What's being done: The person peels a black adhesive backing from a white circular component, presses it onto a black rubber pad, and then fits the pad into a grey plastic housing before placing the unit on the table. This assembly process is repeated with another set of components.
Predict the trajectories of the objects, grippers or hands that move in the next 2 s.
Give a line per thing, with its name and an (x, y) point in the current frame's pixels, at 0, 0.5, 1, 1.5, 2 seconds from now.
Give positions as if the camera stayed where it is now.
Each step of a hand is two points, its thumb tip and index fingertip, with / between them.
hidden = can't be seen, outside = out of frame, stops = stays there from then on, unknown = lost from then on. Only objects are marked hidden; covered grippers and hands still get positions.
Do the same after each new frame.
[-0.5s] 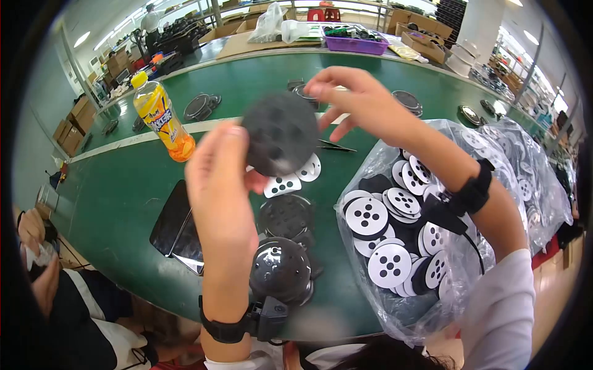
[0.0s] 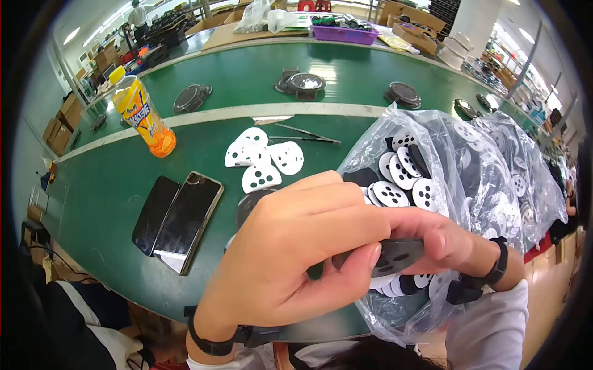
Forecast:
black round rubber pad with holes: (389, 256) (371, 205) (385, 208) (455, 217) (436, 235)
grey translucent plastic housing: (255, 205) (269, 213) (299, 209) (375, 214) (375, 198)
left hand: (359, 251)/(366, 227) (265, 228)/(237, 202) (302, 227)/(284, 185) (377, 202)/(374, 161) (339, 184)/(375, 173)
right hand: (435, 225)/(358, 255) (390, 216)/(355, 171) (409, 201)/(368, 177) (487, 188)/(416, 196) (445, 222)/(413, 206)

